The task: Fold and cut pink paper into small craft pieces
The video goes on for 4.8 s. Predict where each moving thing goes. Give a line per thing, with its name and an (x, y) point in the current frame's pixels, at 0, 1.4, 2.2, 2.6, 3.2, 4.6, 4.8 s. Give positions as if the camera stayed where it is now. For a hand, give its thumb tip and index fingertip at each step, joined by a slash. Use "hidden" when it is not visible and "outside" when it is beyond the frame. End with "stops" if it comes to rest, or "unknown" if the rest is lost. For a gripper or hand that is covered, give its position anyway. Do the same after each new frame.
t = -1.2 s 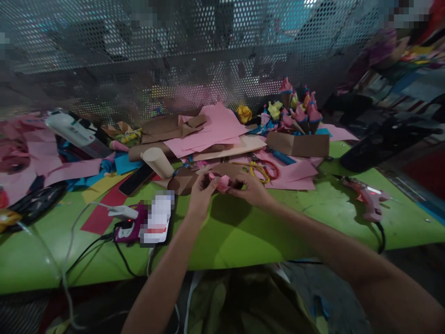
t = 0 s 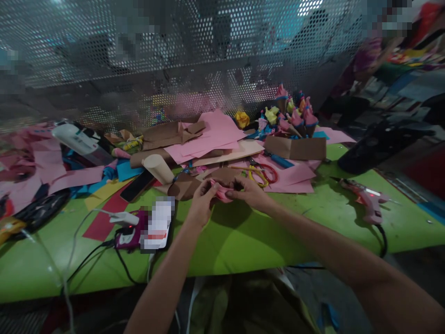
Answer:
small folded pink paper piece: (222, 192) (223, 188) (226, 186) stops
left hand: (220, 185)/(218, 183) (219, 185)/(216, 185) (223, 187)/(219, 187) (229, 190)/(224, 188) (225, 190)/(223, 191) (220, 187)/(221, 191) (219, 187)/(219, 193)
right hand: (225, 194)/(234, 191) (231, 190)/(230, 191) (230, 183)/(236, 185) (233, 182)/(237, 183) (226, 190)/(231, 187) stops

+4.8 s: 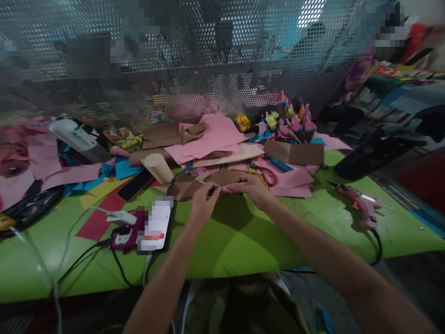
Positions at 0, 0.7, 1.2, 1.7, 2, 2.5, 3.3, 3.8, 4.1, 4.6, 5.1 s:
small folded pink paper piece: (230, 187) (230, 188) (230, 189) (227, 185) (227, 186) (225, 183) (225, 185) (218, 181) stops
left hand: (219, 188)/(220, 195) (224, 190)/(224, 192) (223, 192)/(223, 195) (220, 186)/(220, 194) (222, 187)/(223, 182) (218, 185)/(219, 186) (222, 188)/(219, 190) (218, 185)/(215, 186) stops
right hand: (227, 189)/(235, 189) (226, 189)/(232, 189) (224, 191)/(226, 190) (226, 187)/(228, 185) (228, 184)/(231, 185) (281, 154)/(274, 163) (232, 179)/(235, 181) (283, 143)/(277, 139) (270, 138)/(267, 138) (237, 105)/(230, 100) (239, 136)/(239, 135)

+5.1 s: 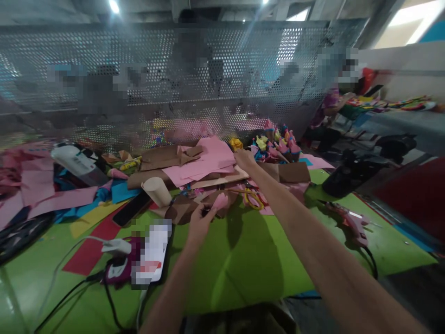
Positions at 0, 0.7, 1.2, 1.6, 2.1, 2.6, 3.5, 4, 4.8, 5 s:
right hand: (235, 157)/(235, 156) (252, 162)/(247, 159) unknown

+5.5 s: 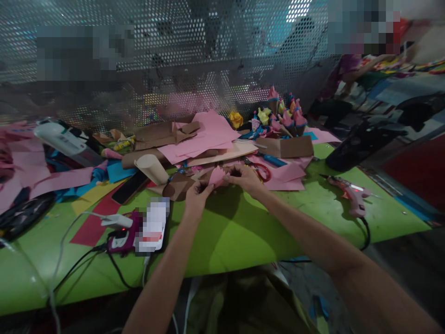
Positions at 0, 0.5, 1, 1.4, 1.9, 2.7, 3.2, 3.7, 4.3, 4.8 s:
right hand: (222, 178)/(226, 177) (223, 177)/(225, 180) (221, 179)/(225, 178) (221, 179)/(226, 180) (220, 183)/(220, 178) (219, 187)/(217, 171) (220, 182)/(218, 176) (221, 182)/(220, 179) (221, 181)/(226, 182) (222, 178)/(229, 180)

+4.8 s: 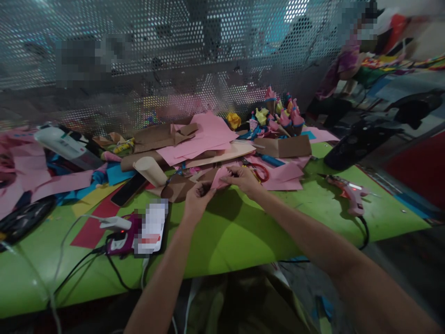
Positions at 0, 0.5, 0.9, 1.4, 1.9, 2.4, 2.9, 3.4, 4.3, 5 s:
left hand: (219, 190)/(214, 185) (216, 188)/(211, 185) (217, 188)/(212, 182) (215, 186)/(214, 186) (215, 187)/(213, 183) (210, 185)/(212, 185) (211, 184)/(211, 186) (212, 185)/(213, 186) (214, 186)/(212, 192) (217, 189)/(215, 194)
right hand: (219, 179)/(227, 181) (218, 183)/(219, 177) (219, 183)/(220, 179) (219, 183)/(223, 179) (220, 181)/(223, 177) (221, 178)/(225, 175) (220, 181)/(223, 177) (219, 183)/(227, 180) (218, 184)/(219, 175) (216, 186)/(217, 184)

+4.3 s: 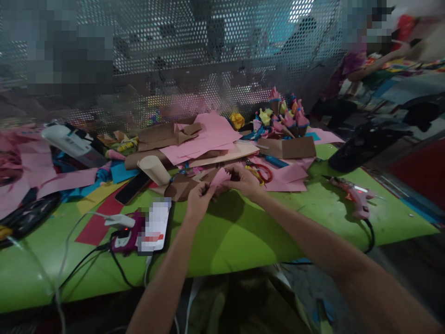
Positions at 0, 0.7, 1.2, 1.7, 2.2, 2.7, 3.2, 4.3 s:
left hand: (217, 186)/(215, 191) (220, 189)/(218, 194) (219, 190)/(215, 197) (220, 189)/(215, 197) (220, 188)/(218, 194) (219, 187)/(218, 195) (220, 187)/(219, 195) (214, 185)/(216, 181)
right hand: (221, 184)/(223, 175) (220, 186)/(221, 184) (218, 187)/(218, 185) unknown

